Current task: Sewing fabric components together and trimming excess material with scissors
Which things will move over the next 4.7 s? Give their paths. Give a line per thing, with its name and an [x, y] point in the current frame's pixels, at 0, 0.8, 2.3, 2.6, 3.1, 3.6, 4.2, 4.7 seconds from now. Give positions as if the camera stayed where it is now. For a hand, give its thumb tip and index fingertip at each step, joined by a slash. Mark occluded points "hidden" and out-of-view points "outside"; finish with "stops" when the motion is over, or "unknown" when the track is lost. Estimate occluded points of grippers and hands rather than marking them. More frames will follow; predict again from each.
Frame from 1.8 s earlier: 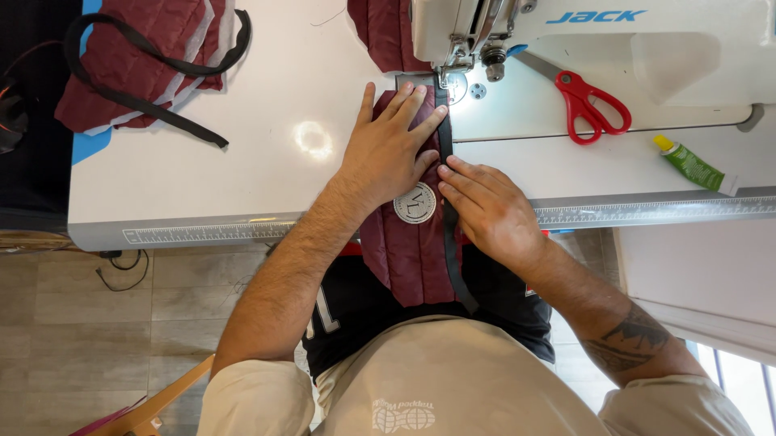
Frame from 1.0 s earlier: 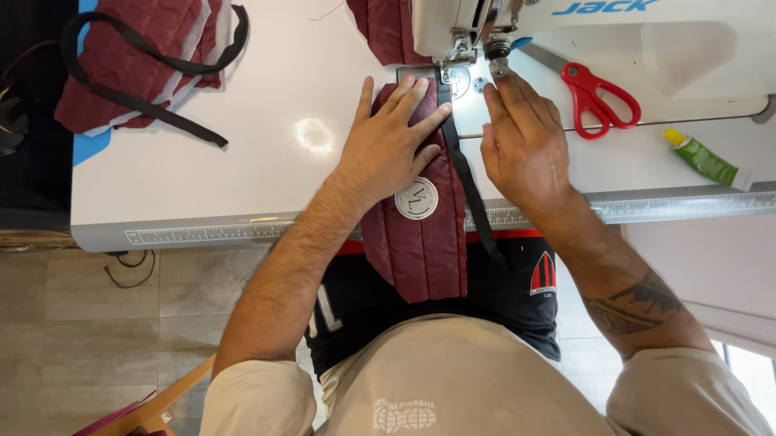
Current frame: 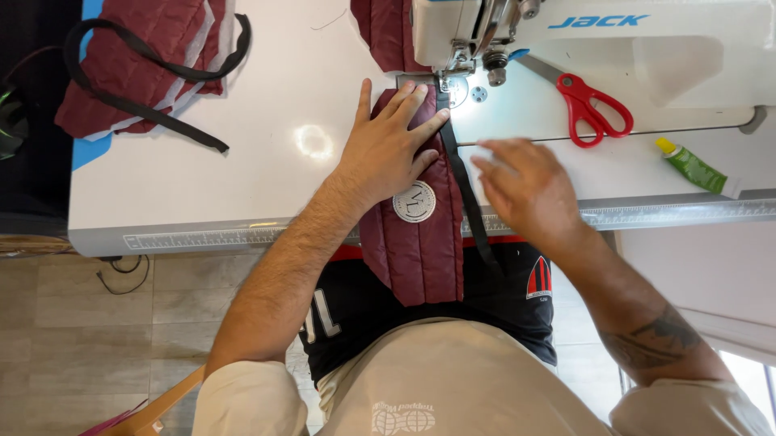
maroon quilted panel with round logo: [412, 197] [404, 184] [406, 195] [408, 194] [407, 187] [402, 161] [400, 156] [400, 153]
black binding strip: [462, 182] [457, 204] [454, 201] [453, 202] [449, 186] [446, 163] [440, 158] [445, 153]
left hand: [437, 154]/[446, 111] [475, 236]/[475, 234] [436, 191]/[434, 134] [436, 191]/[443, 142] [434, 179]/[442, 132] [430, 149]/[435, 103] [430, 188]/[421, 120] [435, 187]/[422, 119]
right hand: [483, 172]/[475, 157] [456, 190]/[443, 175] [450, 217]/[442, 207] [452, 215]/[440, 206] [455, 205]/[436, 193] [452, 176]/[433, 167] [442, 232]/[426, 212] [449, 232]/[438, 216]

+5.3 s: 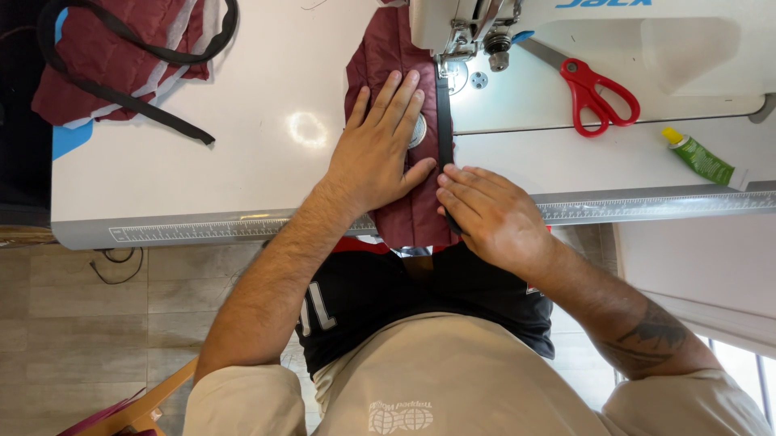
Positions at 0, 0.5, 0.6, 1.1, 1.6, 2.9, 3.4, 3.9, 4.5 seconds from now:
maroon quilted panel with round logo: [398, 128] [396, 97] [395, 91] [392, 78] stops
black binding strip: [445, 131] [445, 105] [444, 102] [441, 102] [447, 110] stops
left hand: [435, 159]/[422, 92] [433, 126]/[421, 59] [434, 118]/[420, 50] [432, 135]/[422, 66] [439, 162]/[426, 89] [439, 163]/[426, 90] [444, 164]/[426, 90] [445, 166]/[425, 91] [436, 165]/[434, 116]
right hand: [449, 205]/[437, 195] [448, 172]/[433, 160] [453, 167]/[434, 151] [437, 187]/[436, 180] [478, 180]/[473, 172] [452, 191]/[448, 195] [449, 189]/[445, 196] [451, 199]/[441, 188] [448, 194]/[449, 185]

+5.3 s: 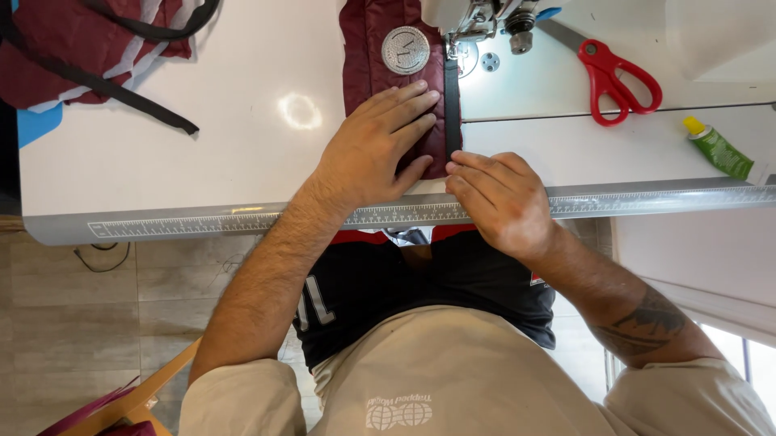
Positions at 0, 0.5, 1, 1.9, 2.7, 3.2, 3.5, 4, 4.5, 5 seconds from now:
maroon quilted panel with round logo: [394, 57] [397, 54] [393, 40] [385, 9] [386, 10] [386, 6] stops
black binding strip: [452, 94] [452, 90] [451, 86] [450, 76] stops
left hand: [434, 155]/[435, 120] [433, 153]/[437, 115] [426, 138]/[433, 97] [428, 110]/[433, 70] [431, 114]/[435, 83] [433, 113]/[435, 83] [435, 121]/[436, 83] [435, 112]/[442, 90] [437, 114]/[445, 90] [437, 112]/[442, 97]
right hand: [442, 183]/[443, 179] [438, 202]/[445, 187] [436, 187]/[441, 168] [445, 145]/[442, 127] [460, 118]/[456, 113] [451, 124]/[454, 133] [448, 136]/[446, 138] [448, 146]/[446, 137] stops

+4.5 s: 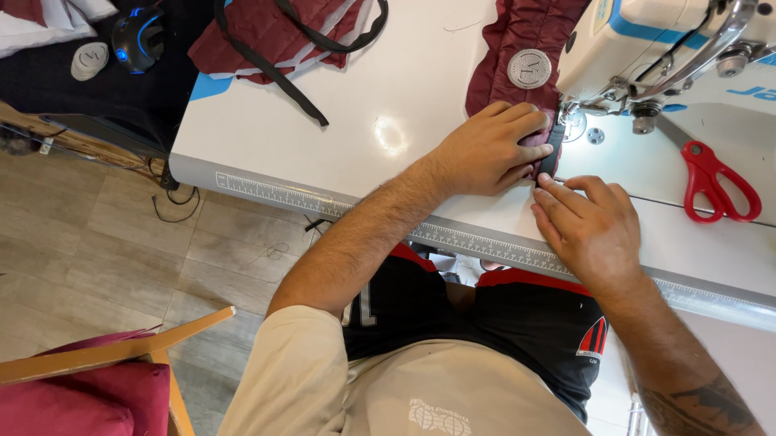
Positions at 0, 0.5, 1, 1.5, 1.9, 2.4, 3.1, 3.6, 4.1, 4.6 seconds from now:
maroon quilted panel with round logo: [518, 68] [520, 67] [522, 69] [525, 66] [527, 59] [529, 48] [532, 44] [527, 34] stops
left hand: [536, 167]/[549, 150] [537, 166]/[545, 155] [537, 165]/[543, 160] [535, 166]/[541, 160] [539, 153]/[545, 149] [536, 140]/[543, 138] [537, 140]/[541, 143] [527, 140]/[541, 135] [528, 145]/[549, 141] [529, 147]/[548, 144]
right hand: [535, 197]/[536, 191] [535, 199]/[537, 191] [534, 202]/[537, 190] [535, 202]/[538, 185] [535, 196]/[543, 174] [532, 189]/[545, 158] [534, 191]/[546, 166] stops

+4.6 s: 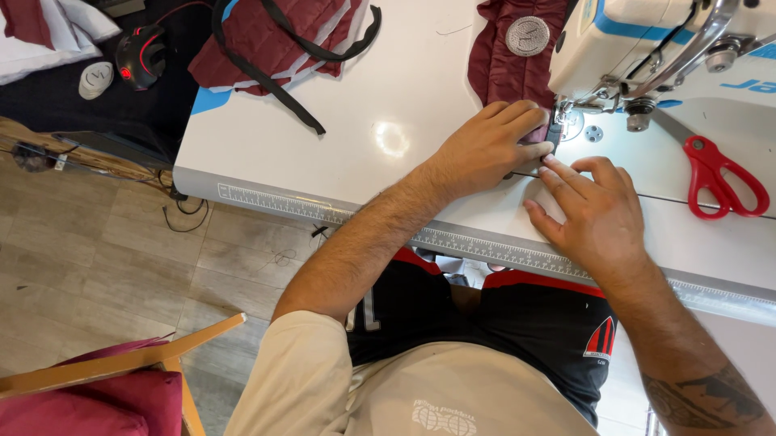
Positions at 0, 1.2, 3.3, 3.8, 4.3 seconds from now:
maroon quilted panel with round logo: [517, 39] [523, 51] outside [469, 65] [415, 118]
black binding strip: [554, 133] [557, 132] outside [524, 41] [468, 97]
left hand: [525, 149]/[543, 145] [526, 144]/[556, 140] [560, 132]/[558, 10] [488, 175]/[510, 122] [440, 232]/[448, 200]
right hand: [529, 197]/[544, 168] [571, 170]/[608, 135] unknown

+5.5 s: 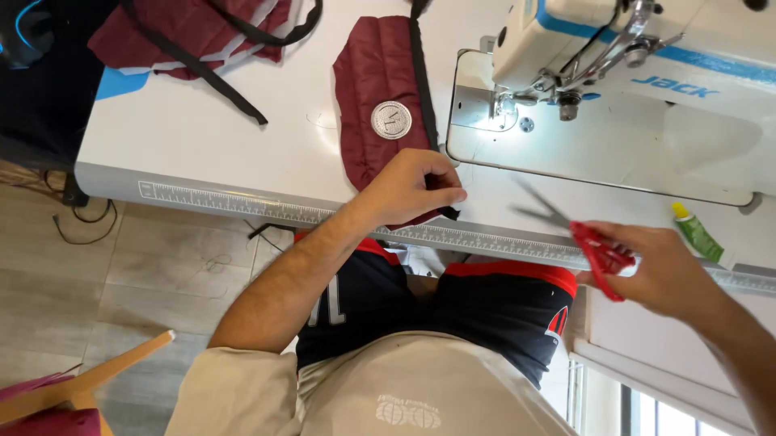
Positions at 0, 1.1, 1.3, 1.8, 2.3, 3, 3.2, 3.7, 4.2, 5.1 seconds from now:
maroon quilted panel with round logo: [383, 114] [386, 111] [386, 110] [383, 111] [380, 119] [345, 188] [328, 216] [329, 254] [341, 287] [355, 297]
maroon quilted panel with round logo: hidden hidden hidden outside [396, 3] [389, 45] [375, 44] [401, 65] [415, 107] [427, 119]
black binding strip: [424, 97] [427, 97] [427, 95] [423, 94] [425, 116] [390, 170] [367, 173] [382, 175] [411, 192] [428, 206]
red-handled scissors: [584, 237] [527, 225] [518, 225] [516, 226] [500, 297] [499, 312] [489, 316] [488, 320] [480, 293] [481, 276]
left hand: [463, 193]/[455, 195] [472, 197]/[467, 194] [470, 196]/[466, 193] [470, 197]/[467, 194] [453, 169]/[459, 171] [379, 216]/[372, 211] [369, 161]/[353, 144] [387, 164]/[383, 144] [406, 233]/[417, 180] [420, 254]/[427, 197]
right hand: [583, 282]/[581, 219] [539, 260]/[519, 217] [536, 253]/[516, 214] [532, 256]/[518, 213] [528, 309]/[504, 278] [500, 341]/[496, 299] [491, 342]/[487, 301] [491, 352]/[484, 307] [487, 339]/[472, 296] [483, 311]/[468, 279]

